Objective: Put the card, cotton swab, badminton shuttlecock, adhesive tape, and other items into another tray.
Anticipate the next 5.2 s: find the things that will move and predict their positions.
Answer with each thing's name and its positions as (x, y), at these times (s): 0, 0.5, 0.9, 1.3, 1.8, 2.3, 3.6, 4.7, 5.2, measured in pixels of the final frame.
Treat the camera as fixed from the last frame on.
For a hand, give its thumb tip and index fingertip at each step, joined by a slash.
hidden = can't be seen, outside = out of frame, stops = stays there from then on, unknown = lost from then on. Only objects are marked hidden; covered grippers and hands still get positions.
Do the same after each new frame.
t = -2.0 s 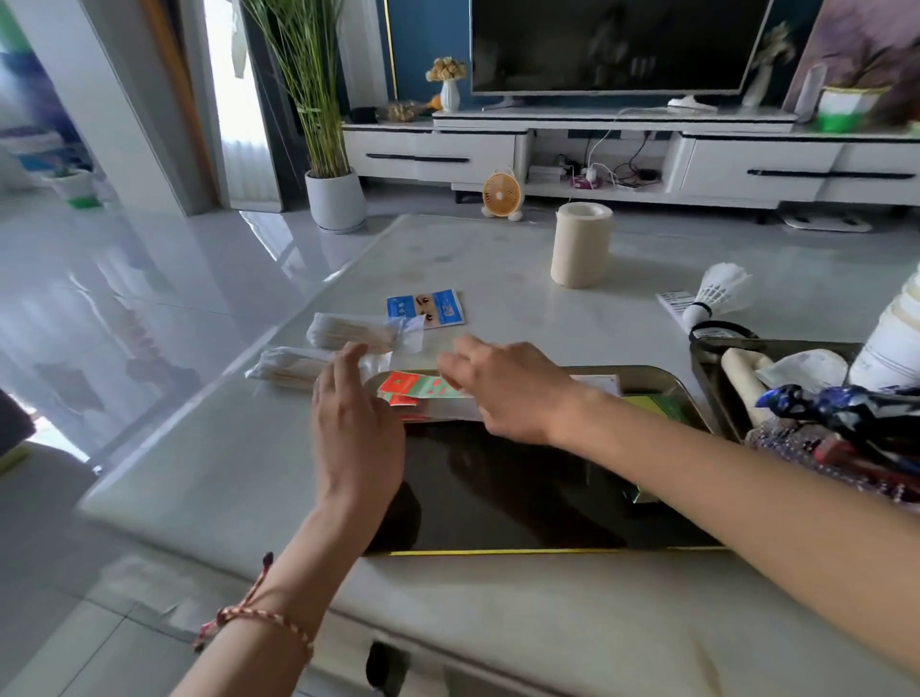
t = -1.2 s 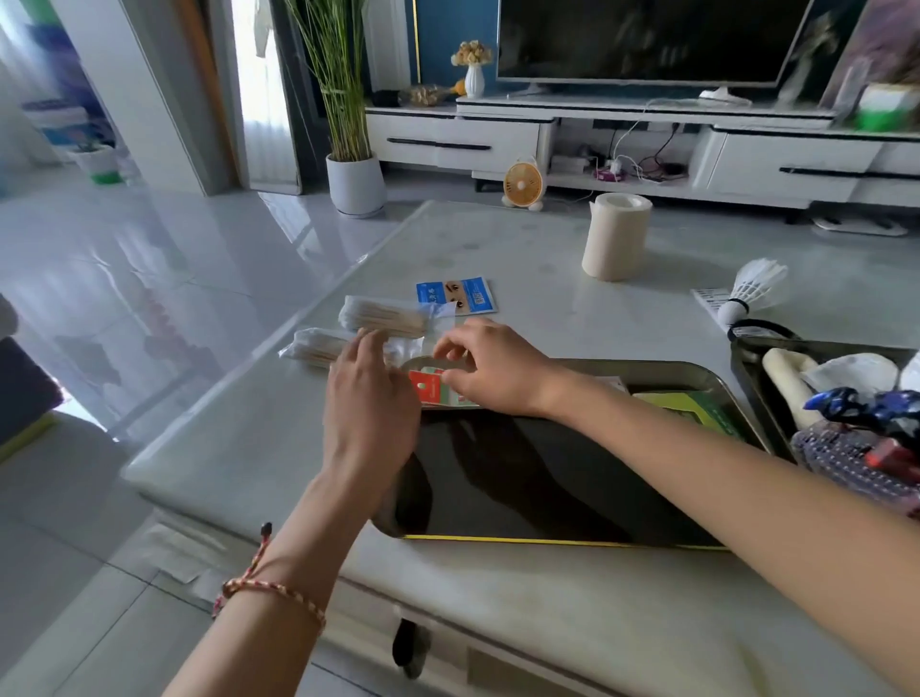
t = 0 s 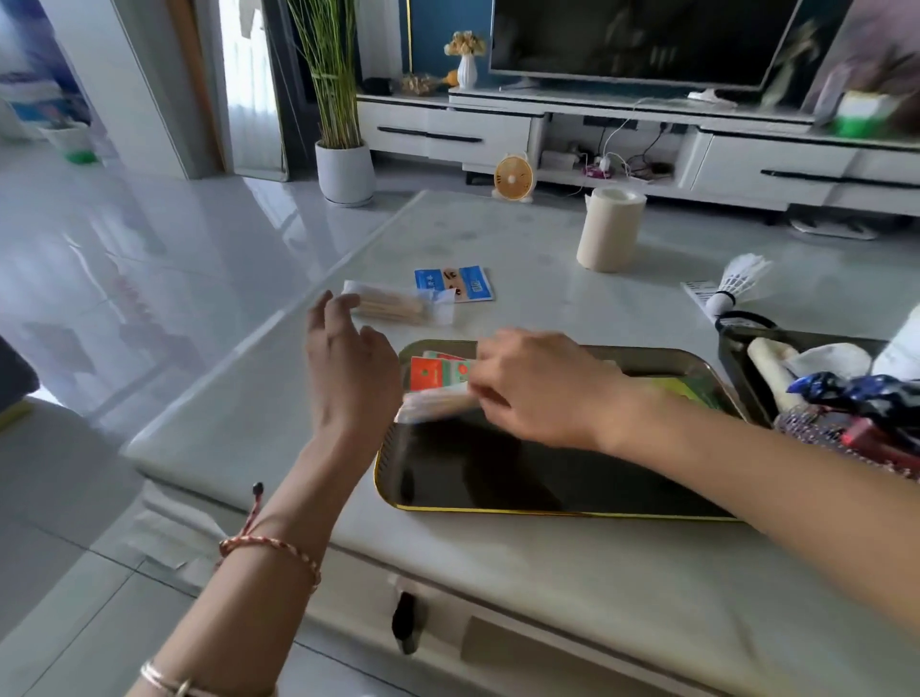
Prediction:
clear bag of cotton swabs: (453, 401) (473, 422) stops
clear bag of cotton swabs: (395, 303) (394, 304) (373, 305) (371, 281) (472, 306) (485, 400) (471, 395) stops
blue card with eyes picture: (454, 285) (454, 285) (454, 285) (454, 285) (454, 285) (454, 285) (461, 304) (508, 270) (600, 385)
left hand: (354, 326)/(350, 289) (363, 340)/(366, 310) (350, 334)/(348, 308) (359, 334)/(358, 305) (427, 337)/(419, 289) (452, 369)/(467, 348) (401, 324)/(414, 305) (461, 307)/(457, 273) (554, 343)/(568, 327)
right hand: (467, 387)/(462, 383) (436, 320)/(441, 294) (377, 328)/(386, 290) (403, 279)/(393, 275) (507, 311)/(498, 314) (494, 412)/(479, 381) (434, 325)/(474, 296) (525, 265)/(524, 252) (632, 283)/(642, 272)

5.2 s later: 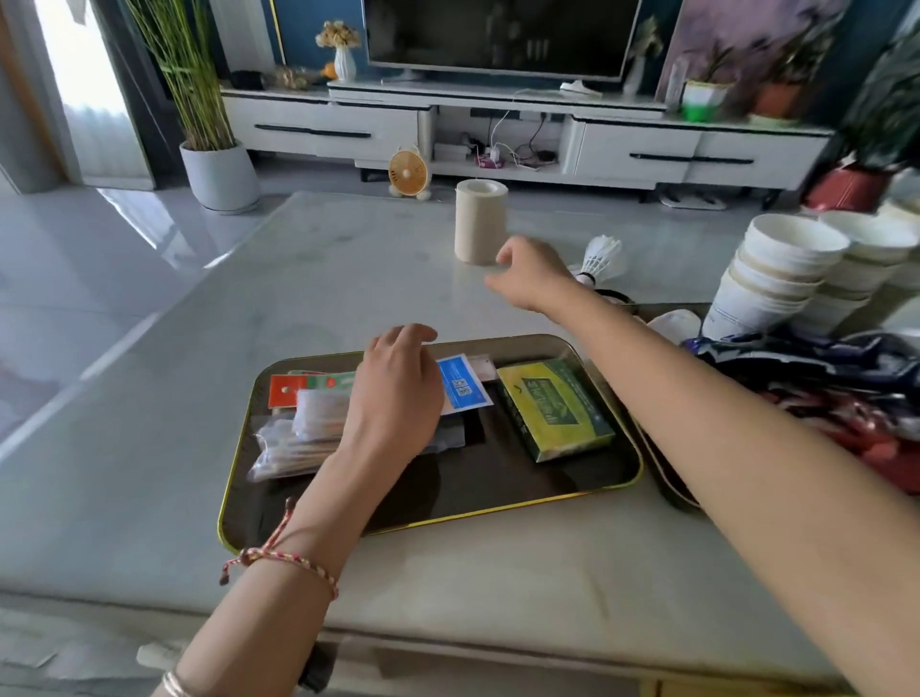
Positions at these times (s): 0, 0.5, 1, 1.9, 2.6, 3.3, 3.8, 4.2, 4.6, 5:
white badminton shuttlecock: (599, 260) (594, 256) (552, 229) (485, 387) (491, 369) stops
black tape ring: (614, 297) (614, 297) (614, 297) (614, 297) (624, 295) (558, 325) (578, 403) stops
packaged ruler with printed label: (570, 278) (570, 278) (570, 278) (570, 278) (570, 278) (570, 278) (570, 278) (566, 272) (539, 290) (476, 232)
left hand: (415, 344)/(431, 325) (439, 324)/(453, 308) (422, 326)/(435, 308) (448, 338)/(455, 306) (474, 332)/(474, 298) (444, 332)/(439, 296) (463, 333)/(459, 300) (434, 333)/(430, 297) (429, 327)/(426, 295) (384, 329)/(396, 290)
right hand: (495, 273)/(505, 261) (535, 285)/(566, 269) (558, 261)/(560, 249) (503, 374)/(465, 365) (549, 302)/(571, 303) (555, 323)/(540, 306) (576, 278)/(571, 275) (574, 294)/(599, 255) (557, 309)/(572, 290) (495, 237)/(488, 225)

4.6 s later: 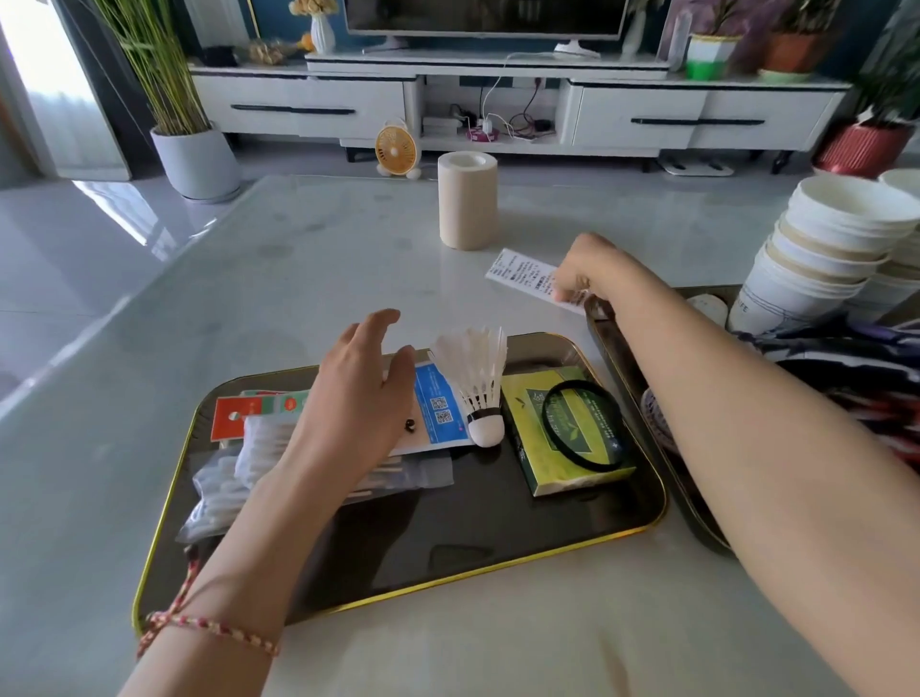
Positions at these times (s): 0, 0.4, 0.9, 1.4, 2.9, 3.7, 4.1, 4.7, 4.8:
packaged ruler with printed label: (535, 279) (456, 216) (383, 348) (277, 542) (371, 546) stops
beige toilet paper roll: (469, 200) (469, 200) (469, 200) (469, 200) (448, 210) (388, 277) (409, 372) (454, 431) (468, 445)
left hand: (402, 336)/(397, 295) (346, 342)/(360, 292) (175, 375)/(212, 342) (183, 373)/(225, 347) (310, 310)/(331, 288) (303, 299)/(352, 301) (279, 290)/(309, 303) (383, 385)/(397, 378) (398, 423)/(425, 415)
right hand: (556, 300)/(573, 277) (478, 222)/(469, 207) (345, 413)/(299, 392) (311, 582)/(310, 529) (422, 215)/(443, 196) (411, 246)/(383, 230) (429, 335)/(393, 326) (428, 452)/(400, 269) (441, 463)/(411, 339)

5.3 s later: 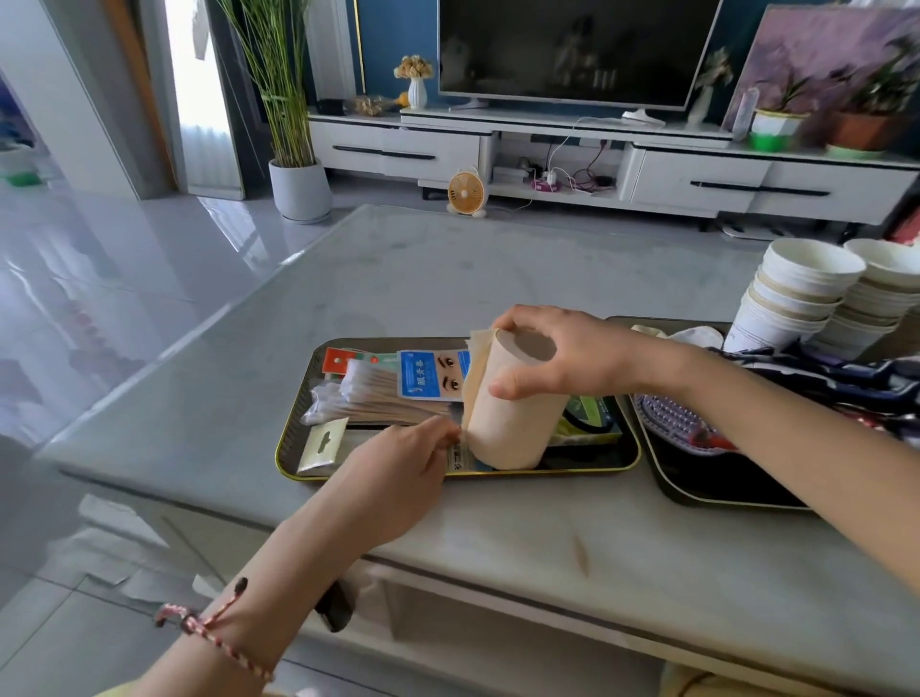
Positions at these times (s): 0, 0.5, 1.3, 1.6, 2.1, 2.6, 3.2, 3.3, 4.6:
packaged ruler with printed label: (359, 447) (399, 447) stops
small white stick: (590, 325) (590, 325) hidden hidden hidden (524, 287) (564, 361) (564, 361) hidden
left hand: (437, 435)/(464, 424) (429, 399)/(446, 402) (407, 322)/(427, 315) (392, 323)/(414, 319) (389, 326)/(410, 322) (395, 322)/(418, 322) (423, 334)/(453, 329) (426, 333)/(456, 326) (425, 316)/(443, 313)
right hand: (483, 380)/(484, 339) (449, 395)/(473, 333) (580, 320)/(569, 317) (582, 312)/(569, 311) (568, 294)/(551, 289) (521, 282)/(517, 269) (564, 311)/(556, 312) (590, 301)/(584, 307) (590, 298)/(586, 305)

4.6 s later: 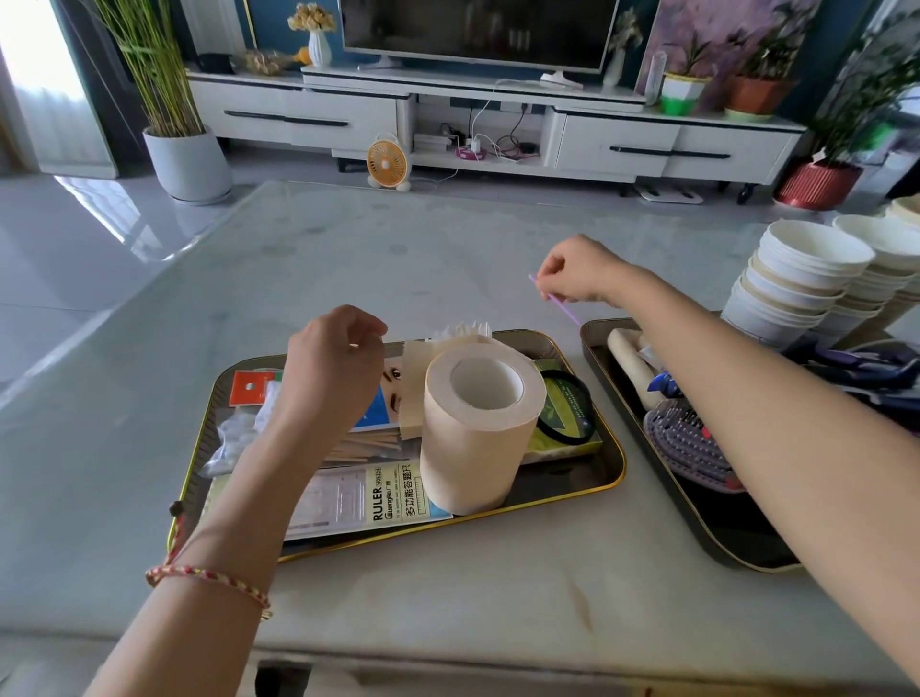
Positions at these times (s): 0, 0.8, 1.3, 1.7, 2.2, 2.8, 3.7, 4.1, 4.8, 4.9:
clear bag of cotton swabs: (230, 448) (230, 448) (230, 448) (292, 455) (279, 399) (263, 278) (275, 192) stops
clear bag of cotton swabs: (269, 410) (269, 410) (269, 410) (306, 424) (292, 371) (276, 259) (277, 180) stops
blue card with eyes picture: (385, 392) (385, 392) (385, 392) (373, 405) (348, 366) (313, 255) (298, 181) stops
white badminton shuttlecock: (463, 333) (463, 333) (463, 333) hidden hidden hidden (368, 167) stops
black tape ring: (565, 407) (565, 407) (565, 407) (572, 430) (526, 400) (447, 292) (395, 201) stops
packaged ruler with printed label: (342, 499) (342, 499) (342, 499) (322, 505) (297, 440) (272, 302) (272, 202) stops
beige toilet paper roll: (479, 427) (479, 427) (479, 427) (479, 428) (432, 383) (371, 264) (335, 175) stops
thin purple stick: (556, 300) (530, 352) (530, 352) hidden hidden hidden hidden hidden hidden hidden
packaged ruler with red header: (254, 387) (254, 387) (254, 387) (259, 406) (240, 356) (236, 236) (248, 189) (252, 176) stops
dark gold-rimmed tray: (407, 443) (407, 443) (410, 452) (409, 462) (371, 408) (332, 281) (316, 198) stops
left hand: (357, 324)/(380, 317) (337, 338)/(362, 331) (280, 411)/(250, 384) (304, 579)/(220, 429) (269, 467)/(189, 391) (254, 316)/(200, 283) (229, 194)/(227, 206) (218, 195)/(221, 200) (214, 194)/(215, 196) (212, 192)/(215, 194)
right hand: (544, 282)/(541, 290) (505, 322)/(492, 327) (569, 369)/(550, 337) (573, 435)/(565, 370) (489, 460)/(533, 352) (410, 323)/(461, 290) (360, 215)/(413, 199) (369, 217)/(410, 200) (384, 209)/(408, 199) (384, 210)/(408, 200)

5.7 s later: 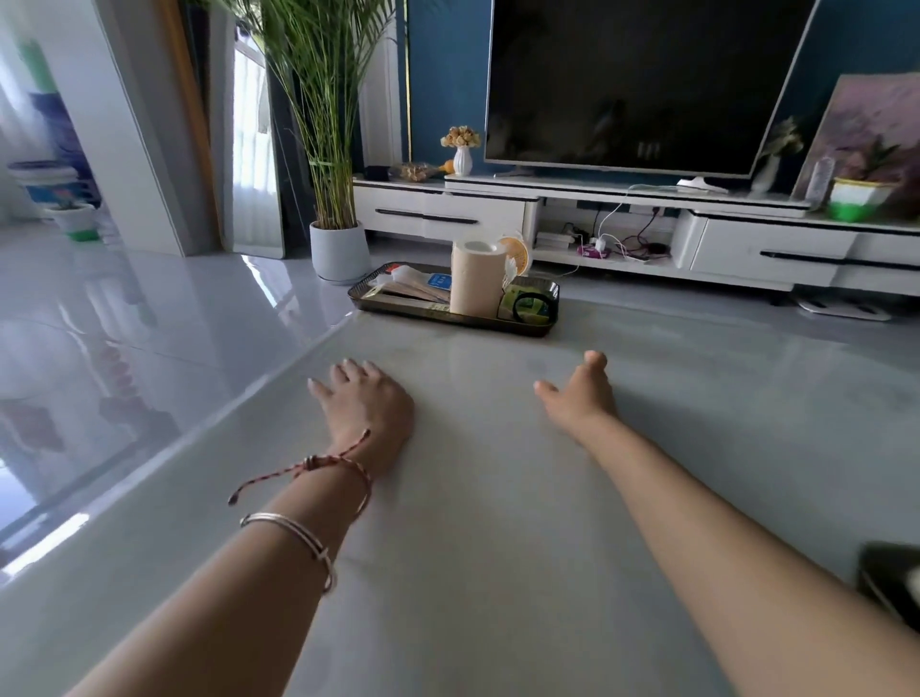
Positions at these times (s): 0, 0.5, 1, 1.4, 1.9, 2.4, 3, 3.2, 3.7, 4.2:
dark tray of cups and toys: (894, 582) (894, 582) hidden hidden outside outside stops
left hand: (373, 379)/(361, 371) outside outside outside (567, 631)/(539, 655) (535, 622)/(544, 566) outside outside outside (572, 672)/(682, 684)
right hand: (537, 372)/(588, 350) outside unknown

